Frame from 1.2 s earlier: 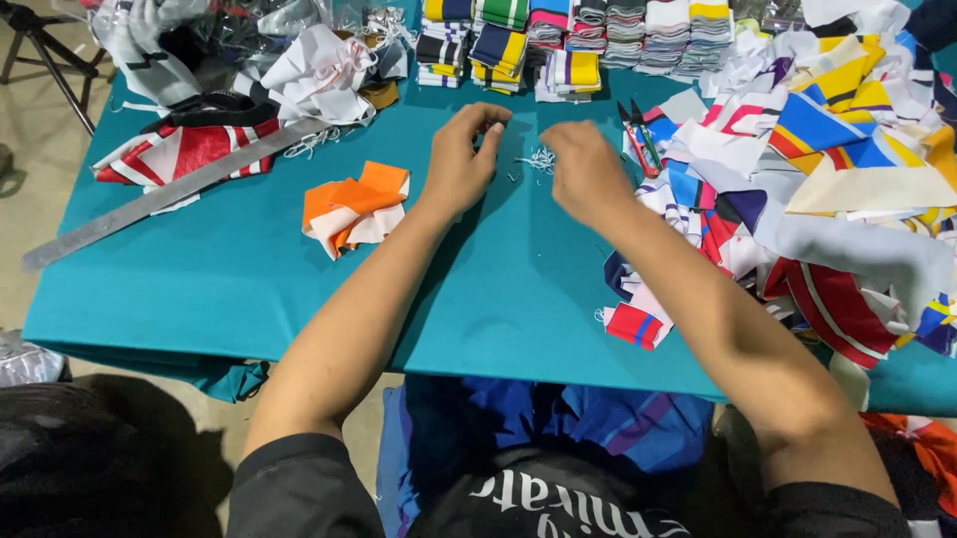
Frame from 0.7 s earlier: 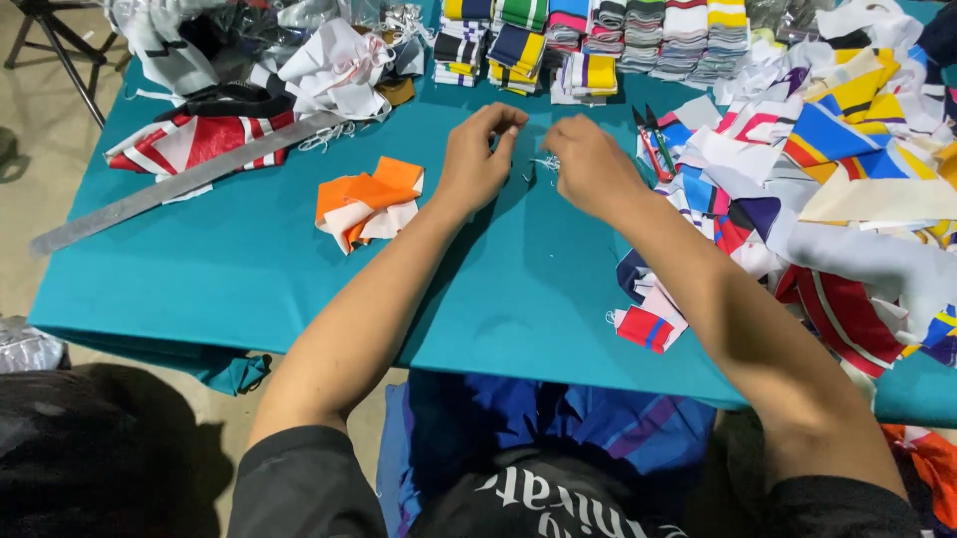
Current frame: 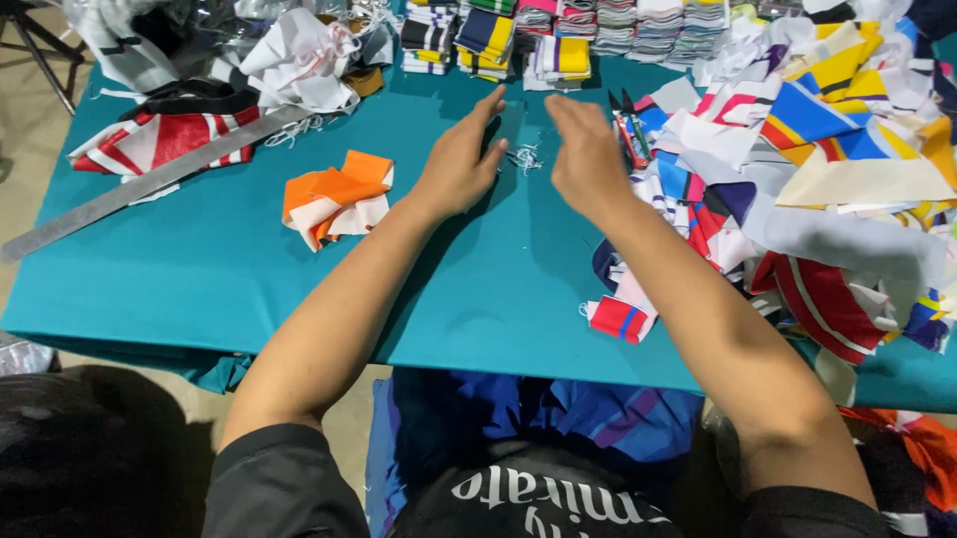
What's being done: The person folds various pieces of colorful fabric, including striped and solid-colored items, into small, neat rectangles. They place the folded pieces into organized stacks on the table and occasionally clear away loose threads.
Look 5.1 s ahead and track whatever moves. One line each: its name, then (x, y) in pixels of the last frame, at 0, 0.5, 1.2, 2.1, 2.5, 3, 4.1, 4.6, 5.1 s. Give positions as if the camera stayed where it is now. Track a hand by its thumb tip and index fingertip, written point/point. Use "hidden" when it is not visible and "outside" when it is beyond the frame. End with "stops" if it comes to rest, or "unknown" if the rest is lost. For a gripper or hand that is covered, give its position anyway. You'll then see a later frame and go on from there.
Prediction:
left hand: (507, 142)/(502, 86) (493, 139)/(510, 122) (469, 142)/(480, 135) (465, 131)/(495, 103) (471, 134)/(502, 110) (450, 95)/(449, 55) (491, 135)/(502, 137) (488, 132)/(498, 133) (475, 117)/(487, 115)
right hand: (569, 136)/(549, 98) (584, 147)/(560, 121) (571, 147)/(543, 137) (495, 192)/(481, 166) (541, 156)/(535, 127) (533, 173)/(507, 163) (541, 153)/(510, 146) (520, 172)/(495, 159) (563, 163)/(544, 149)

